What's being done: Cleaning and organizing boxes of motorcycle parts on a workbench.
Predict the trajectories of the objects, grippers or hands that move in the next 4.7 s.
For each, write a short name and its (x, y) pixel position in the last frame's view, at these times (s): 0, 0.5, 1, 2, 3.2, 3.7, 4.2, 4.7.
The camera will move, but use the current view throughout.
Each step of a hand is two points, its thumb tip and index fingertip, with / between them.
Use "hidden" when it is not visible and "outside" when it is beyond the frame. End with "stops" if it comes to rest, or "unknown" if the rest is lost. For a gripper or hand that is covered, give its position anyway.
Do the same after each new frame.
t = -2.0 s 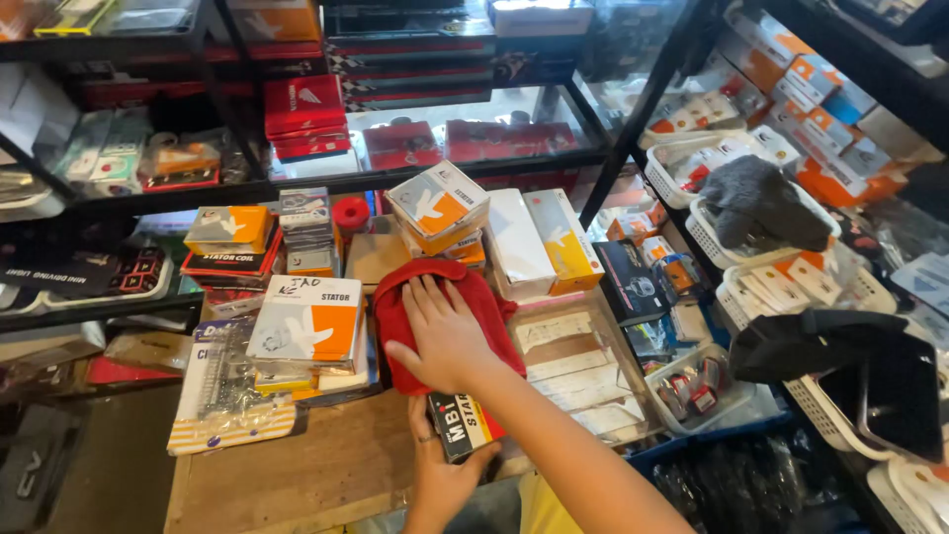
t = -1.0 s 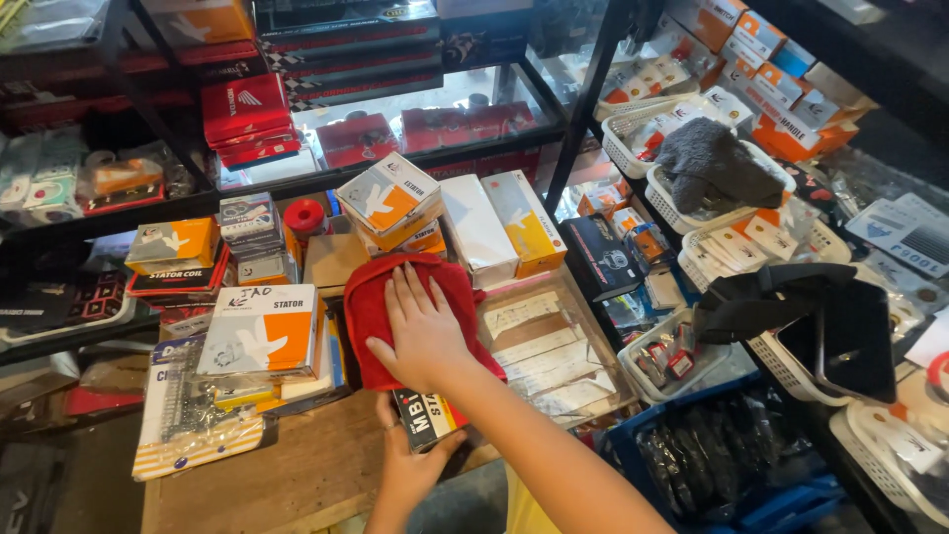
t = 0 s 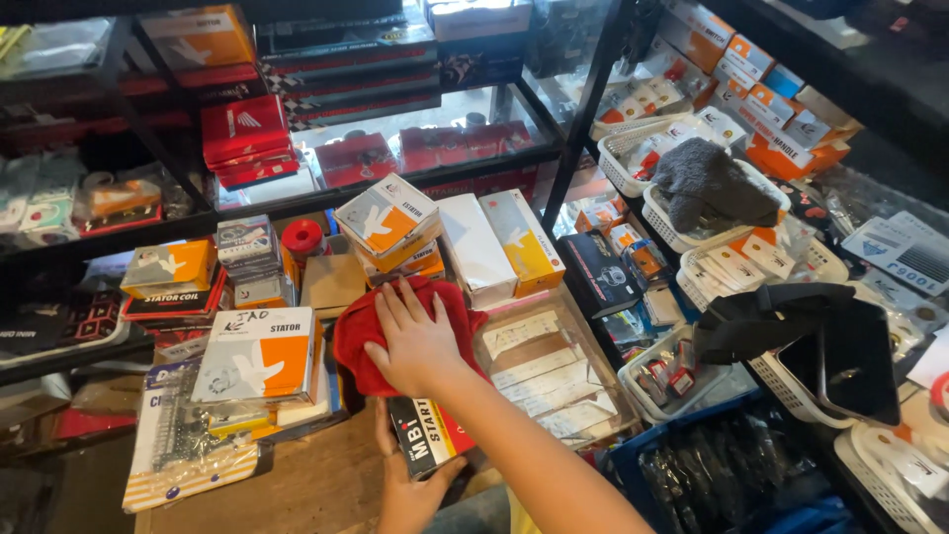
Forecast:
red cleaning cloth: (403, 332) (416, 371) (410, 338) (439, 335) (427, 320) (427, 359) (426, 352) (420, 320)
red and black MBi starter motor box: (420, 405) (419, 407) (418, 409) (410, 399) (406, 393) stops
left hand: (462, 458)/(411, 406) (454, 460)/(400, 413) (456, 456)/(373, 400) (454, 455)/(377, 396) (453, 452)/(410, 401) (453, 451)/(375, 398) (452, 450)/(370, 395) (449, 447)/(364, 389)
right hand: (366, 342)/(378, 294) (408, 430)/(389, 383) (377, 349)/(366, 319) (401, 320)/(395, 280) (376, 299)/(379, 273) (383, 365)/(394, 323) (379, 351)/(387, 337) (365, 302)/(376, 299)

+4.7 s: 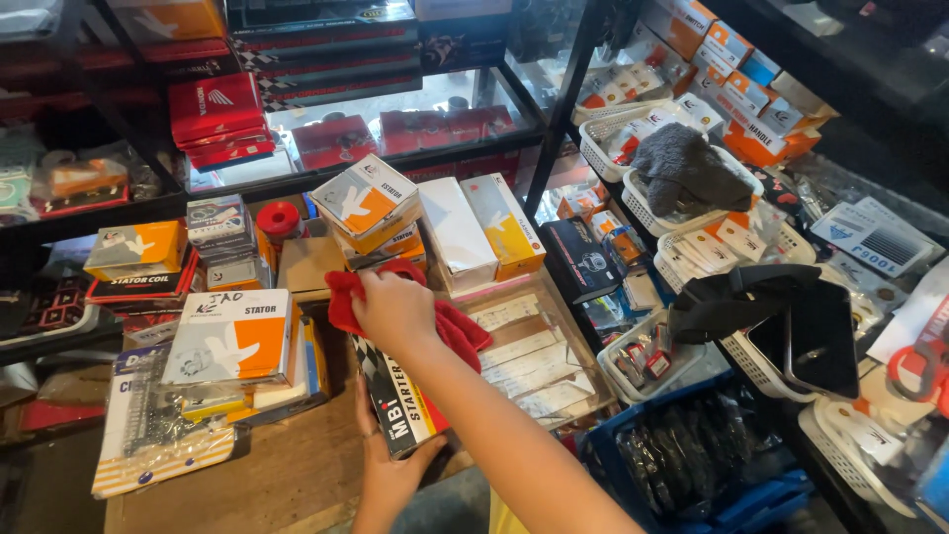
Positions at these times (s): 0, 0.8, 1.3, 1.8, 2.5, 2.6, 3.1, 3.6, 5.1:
red cleaning cloth: (412, 309) (403, 328) (434, 368) (446, 346) (434, 315) (429, 312) (431, 326) (400, 293) (416, 301)
red and black MBi starter motor box: (397, 378) (404, 388) (406, 376) (431, 390) (419, 348) (416, 346) (403, 340) (426, 354) (418, 345)
left hand: (442, 435)/(355, 378) (442, 436)/(359, 377) (448, 441)/(363, 380) (414, 366)/(401, 373) (384, 280)/(368, 279) (383, 288)/(366, 274) (376, 309)/(393, 302) (398, 320)/(392, 296) (382, 307)/(385, 286)
right hand: (355, 290)/(366, 287) (375, 337)/(396, 289) (434, 356)/(428, 325) (452, 351)/(443, 320) (425, 279)/(411, 256) (425, 276)/(414, 264) (439, 381)/(417, 321) (394, 284)/(403, 273) (394, 259)/(398, 270)

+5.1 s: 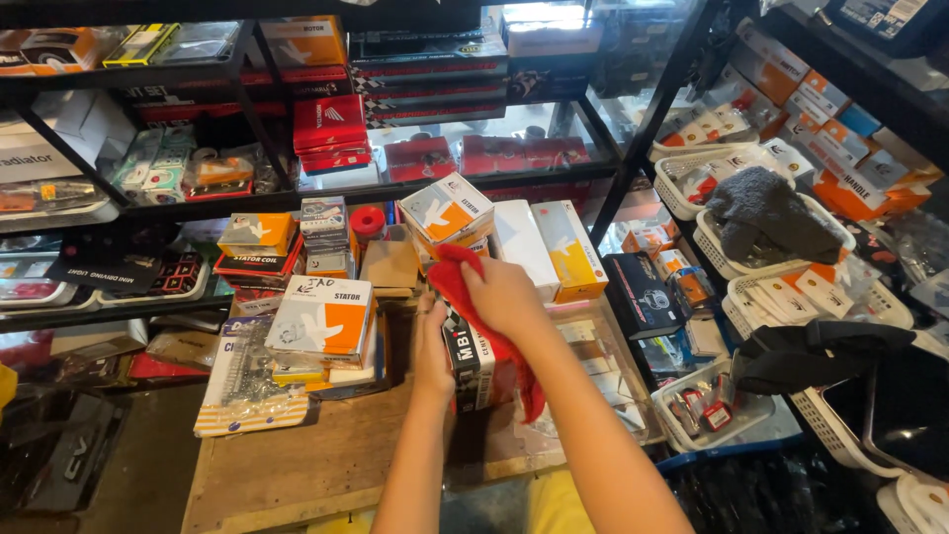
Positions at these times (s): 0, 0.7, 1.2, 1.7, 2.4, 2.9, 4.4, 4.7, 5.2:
red cleaning cloth: (477, 304) (521, 369) (491, 324) (478, 341) (493, 350) (533, 363) (570, 418) (564, 409) (565, 376)
red and black MBi starter motor box: (474, 344) (487, 325) (458, 333) (441, 394) (442, 421) (459, 417) (559, 332) (557, 332) (470, 343)
left hand: (447, 304)/(451, 286) (528, 308)/(472, 280) (470, 320)/(439, 298) (447, 397)/(394, 353) (436, 455)/(391, 403) (457, 444)/(420, 383) (570, 377)/(563, 321) (560, 392)/(543, 318) (468, 398)/(460, 326)
right hand: (463, 262)/(465, 274) (519, 318)/(510, 317) (493, 307)/(489, 287) (484, 355)/(473, 355) (508, 341)/(505, 368) (546, 333)/(533, 343) (573, 381)/(577, 365) (573, 376)/(578, 365) (593, 364)/(604, 356)

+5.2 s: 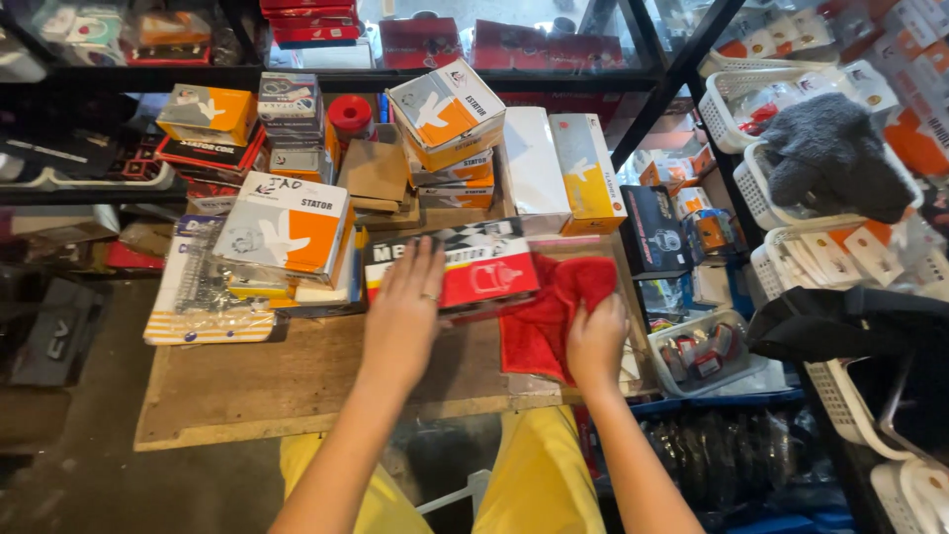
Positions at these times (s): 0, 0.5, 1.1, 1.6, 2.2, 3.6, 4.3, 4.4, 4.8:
red cleaning cloth: (553, 314) (583, 321) (595, 302) (607, 304) (611, 309) (617, 298) stops
left hand: (443, 331)/(440, 253) (441, 324)/(438, 249) (414, 326)/(439, 236) (435, 321)/(424, 220) (451, 302)/(456, 287) (441, 334)/(450, 291) (521, 296)/(522, 238) (556, 276)/(571, 217) (601, 249)/(623, 190)
right hand: (585, 305)/(598, 298) (653, 321)/(673, 310) (648, 293)/(639, 302) (676, 301)/(669, 297) (679, 296)/(672, 291) (678, 300)/(673, 286) (615, 301)/(646, 301) stops

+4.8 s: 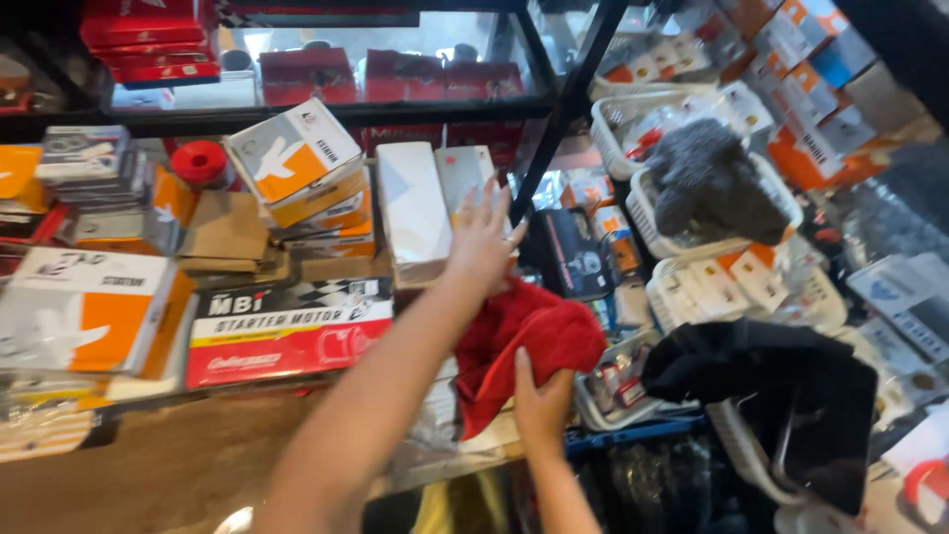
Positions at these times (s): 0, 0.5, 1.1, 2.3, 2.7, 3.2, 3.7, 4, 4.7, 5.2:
red cleaning cloth: (522, 344) (521, 347) (521, 349) (518, 341) (515, 356) (559, 300) (374, 335) (389, 369) (398, 382) (394, 331)
yellow and grey flasher box: (469, 190) (482, 190) (516, 199) (275, 383) (262, 387) (259, 380) (247, 372) (263, 363) (248, 371) (258, 368)
left hand: (509, 287)/(526, 223) (525, 248)/(548, 234) (517, 261)/(568, 210) (355, 401)/(314, 272) (336, 405)/(293, 289) (335, 403)/(306, 292) (338, 395)/(314, 292) stops
right hand: (523, 353)/(552, 341) (522, 359)/(546, 348) (524, 357)/(554, 349) (528, 354)/(546, 356) (565, 363)/(566, 361) (526, 318)/(599, 289) (351, 325)/(350, 292) (376, 362)/(373, 325) (381, 331)/(391, 292) (346, 341)/(329, 293)

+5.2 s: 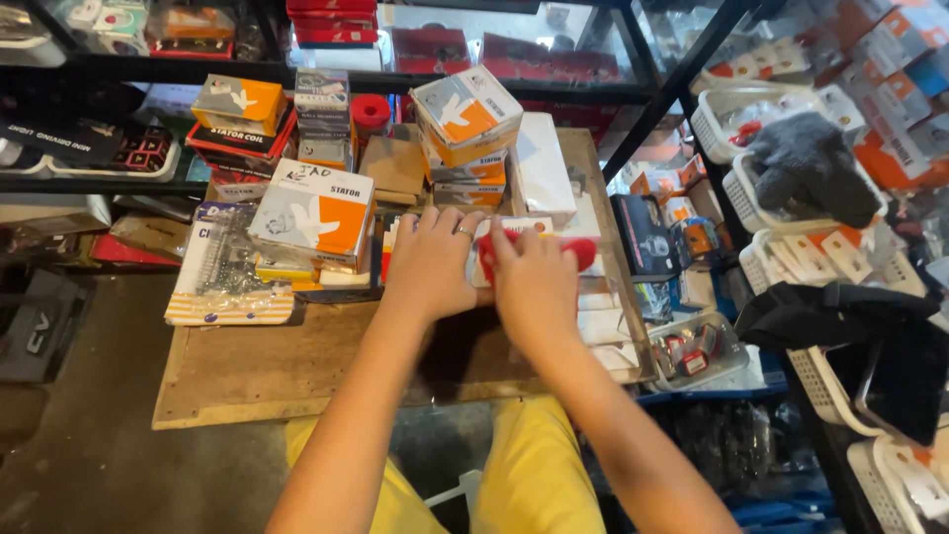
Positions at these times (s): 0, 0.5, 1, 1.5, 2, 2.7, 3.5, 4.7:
red cleaning cloth: (543, 258) (566, 283) (533, 290) (531, 283) (545, 273) (540, 263) (526, 266) (515, 307)
yellow and grey flasher box: (489, 252) (486, 251) (486, 248) (473, 252) (469, 253) (466, 252) (448, 252) (461, 259)
left hand: (502, 301)/(480, 218) (478, 286)/(470, 212) (435, 292)/(424, 221) (437, 298)/(422, 221) (440, 307)/(422, 221) (440, 303)/(423, 225) (436, 304)/(396, 209) (451, 320)/(401, 240)
right hand: (500, 264)/(493, 223) (478, 246)/(484, 206) (430, 249)/(447, 241) (440, 237)/(456, 216) (475, 221)/(496, 212) (475, 219)/(482, 214) (464, 229)/(473, 217) (509, 229)/(526, 232)

